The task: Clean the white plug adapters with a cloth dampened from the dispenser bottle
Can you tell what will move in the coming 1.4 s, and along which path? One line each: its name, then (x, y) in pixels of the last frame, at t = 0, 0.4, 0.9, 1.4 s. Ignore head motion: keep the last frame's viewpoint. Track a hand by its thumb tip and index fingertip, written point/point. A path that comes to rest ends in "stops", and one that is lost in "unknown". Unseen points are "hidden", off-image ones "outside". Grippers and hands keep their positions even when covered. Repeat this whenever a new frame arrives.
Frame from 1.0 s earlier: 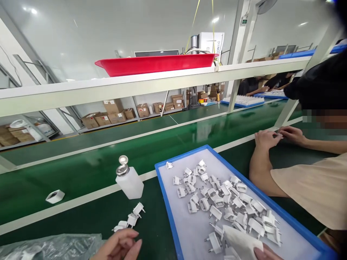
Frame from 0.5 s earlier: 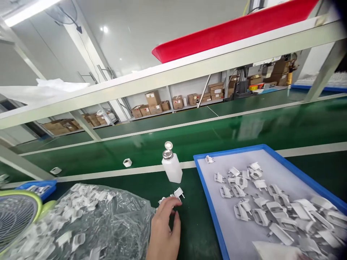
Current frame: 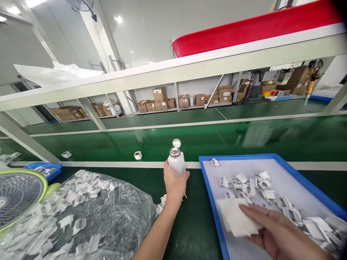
white dispenser bottle with metal cap: (176, 162) (189, 163) stops
white cleaning cloth: (237, 216) (212, 175) (213, 178) (214, 183)
left hand: (185, 171)/(172, 160) (184, 172)/(184, 155) (182, 170)/(193, 157) (187, 169)/(198, 160)
right hand: (239, 210)/(238, 204) (215, 168)/(210, 167) (217, 171)/(213, 165) (217, 174)/(213, 169)

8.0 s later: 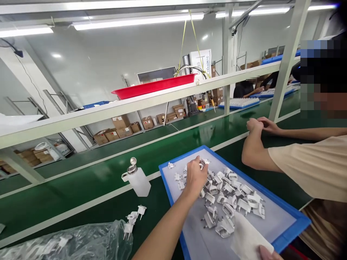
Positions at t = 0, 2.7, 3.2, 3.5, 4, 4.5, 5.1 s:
white dispenser bottle with metal cap: (139, 181) (139, 181) (139, 181) (137, 181) (141, 182) (147, 177) (147, 178)
white cleaning cloth: hidden (218, 248) (190, 220) (179, 208) (164, 193) (162, 179) (166, 186)
left hand: (207, 165)/(205, 162) (205, 232)/(206, 230) (143, 215)/(141, 202) (144, 185)/(124, 184) (144, 184)/(138, 178) (142, 185)/(145, 170) (143, 183)/(151, 172)

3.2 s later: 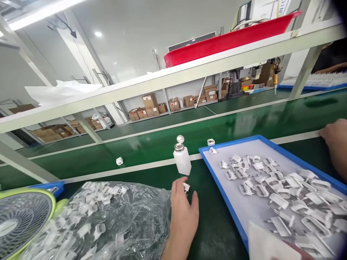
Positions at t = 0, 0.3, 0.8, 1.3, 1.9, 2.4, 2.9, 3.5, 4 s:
white dispenser bottle with metal cap: (182, 160) (181, 157) (183, 158) (193, 155) (195, 157) (196, 157) (195, 156) (194, 157) (187, 157)
white cleaning cloth: (270, 220) (247, 200) (221, 177) (213, 162) (217, 170) (218, 170) (216, 169) (217, 168) (220, 163)
left hand: (193, 191)/(188, 178) (189, 162)/(169, 157) (186, 161)/(180, 154) (188, 162)/(192, 148) (192, 161)/(201, 151) (192, 161)/(201, 152) (190, 161)/(200, 151) (189, 163)/(197, 151) (189, 162)/(184, 154)

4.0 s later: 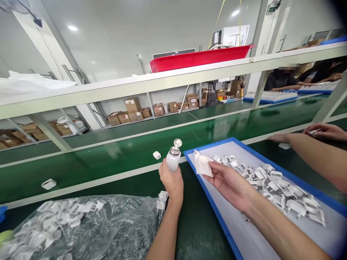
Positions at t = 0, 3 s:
white cleaning cloth: (203, 164) (194, 250)
left hand: (175, 166)/(169, 158) (179, 240)/(194, 227)
right hand: (207, 162)/(203, 159) outside/(187, 252)

